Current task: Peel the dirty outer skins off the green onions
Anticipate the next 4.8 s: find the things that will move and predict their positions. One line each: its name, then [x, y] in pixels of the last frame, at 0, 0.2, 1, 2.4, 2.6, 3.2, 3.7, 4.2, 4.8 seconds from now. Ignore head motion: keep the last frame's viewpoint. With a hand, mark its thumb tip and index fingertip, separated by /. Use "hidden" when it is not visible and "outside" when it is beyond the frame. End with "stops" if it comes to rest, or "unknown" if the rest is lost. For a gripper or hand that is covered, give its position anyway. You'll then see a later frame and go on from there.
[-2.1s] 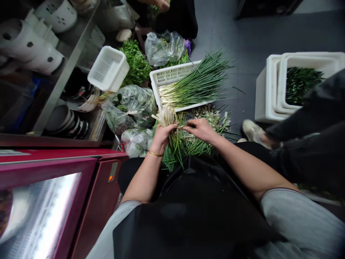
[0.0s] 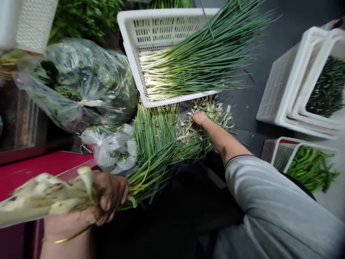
large bunch of peeled green onions: hidden hidden [130, 174] [178, 232] [178, 224] [177, 213] [165, 210] [173, 254] [175, 174]
right hand: [194, 119]/[194, 120] [194, 124]/[192, 123] [198, 129]/[197, 128] [205, 236]/[205, 210] [205, 233]/[204, 211] [239, 247]/[233, 222] [206, 186]/[206, 151] outside/[78, 252] [185, 196]/[187, 184]

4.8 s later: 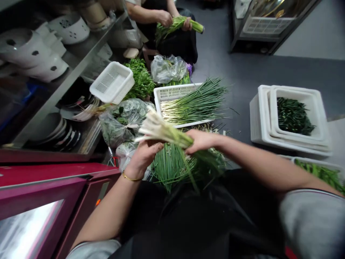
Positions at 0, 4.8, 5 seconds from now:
left hand: [163, 144]/[161, 130] [163, 135]/[159, 134] [160, 136]/[157, 138]
right hand: [186, 152]/[187, 146] [193, 128]/[192, 129] [179, 132]/[182, 134]

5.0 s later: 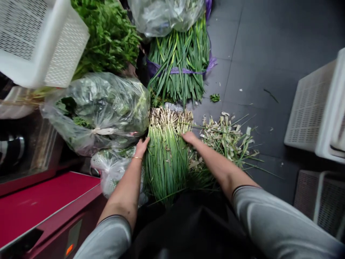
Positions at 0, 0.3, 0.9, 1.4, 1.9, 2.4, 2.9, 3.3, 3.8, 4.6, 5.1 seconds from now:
bunch of green onions with dirty roots: hidden [184, 140] [187, 138] [191, 135] [202, 158] hidden outside outside outside outside outside
small handful of peeled green onions: hidden hidden hidden hidden hidden outside outside outside outside outside [308, 242]
left hand: [150, 137]/[146, 138] [154, 138]/[147, 135] [178, 151]/[180, 143] [172, 154]/[175, 145] [167, 149]/[171, 143] unknown
right hand: [179, 134]/[183, 135] [176, 133]/[180, 130] [188, 127]/[192, 131] [185, 127]/[187, 127] [195, 143]/[198, 135] unknown

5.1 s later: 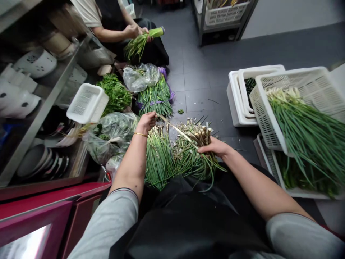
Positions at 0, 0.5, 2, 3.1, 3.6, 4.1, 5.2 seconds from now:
bunch of green onions with dirty roots: [206, 148] [195, 142] [200, 133] [204, 128] [189, 141] [184, 140] [182, 142]
small handful of peeled green onions: [186, 137] [188, 135] [183, 149] [161, 156] [169, 140] [163, 133] [160, 141]
left hand: [157, 109]/[155, 117] [190, 143]/[187, 135] [175, 162]/[177, 158] [169, 153]/[166, 158] [181, 136]/[179, 131] [176, 130]/[171, 132] [173, 137]/[168, 141]
right hand: [198, 152]/[198, 146] [186, 140]/[187, 136] [194, 126]/[194, 125] [188, 128]/[192, 128] [179, 141]/[179, 136] [179, 136]/[180, 135] [170, 139]/[174, 137]

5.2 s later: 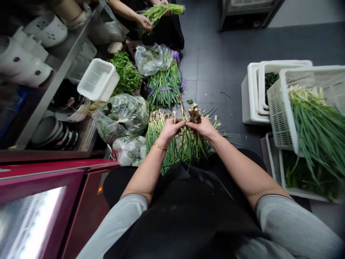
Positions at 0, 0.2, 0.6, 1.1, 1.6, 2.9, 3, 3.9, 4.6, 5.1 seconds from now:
bunch of green onions with dirty roots: [196, 128] [197, 126] [195, 129] [200, 130] [211, 128] [201, 128] [198, 129] [193, 132] [189, 134] [201, 128]
small handful of peeled green onions: [174, 124] [174, 123] [176, 122] [173, 121] [164, 118] [171, 119] [176, 121] [174, 122] [174, 123] [174, 131]
left hand: [189, 121]/[182, 125] [189, 118]/[180, 125] [190, 116]/[183, 124] [187, 120]/[180, 125] [169, 117]/[167, 117] [183, 117]/[183, 114] [189, 118]/[187, 118] [186, 121]/[179, 124] [183, 118]/[178, 123] [184, 134]/[182, 132]
right hand: [185, 123]/[188, 122] [186, 122]/[189, 120] [185, 127]/[186, 121] [190, 131]/[193, 129] [202, 130]/[205, 127] [191, 126]/[193, 122] [189, 127]/[190, 122] [185, 134]/[189, 132] [183, 138]/[187, 136] [189, 132]/[193, 131]

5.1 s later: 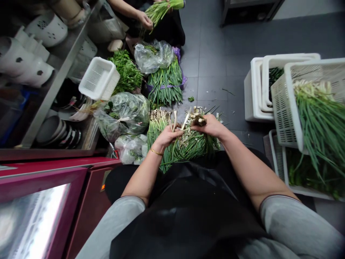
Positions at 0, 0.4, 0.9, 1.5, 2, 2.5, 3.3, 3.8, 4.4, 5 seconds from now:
bunch of green onions with dirty roots: [201, 125] [222, 114] [211, 117] [201, 121] [201, 123] [208, 121] [221, 119] [194, 127] [214, 125] [206, 121]
small handful of peeled green onions: [174, 129] [162, 138] [168, 137] [174, 125] [166, 124] [172, 123] [159, 123] [173, 122] [162, 130] [169, 129]
left hand: [184, 131]/[183, 130] [172, 144]/[170, 144] [172, 136]/[173, 141] [186, 124]/[184, 121] [181, 123]/[175, 123] [186, 120]/[180, 123] [173, 123]/[169, 125] [186, 120]/[181, 122] [172, 133]/[172, 132] [176, 135]/[175, 134]
right hand: [189, 130]/[193, 129] [210, 111]/[213, 111] [200, 119]/[201, 116] [192, 112]/[191, 111] [185, 121]/[188, 120] unknown

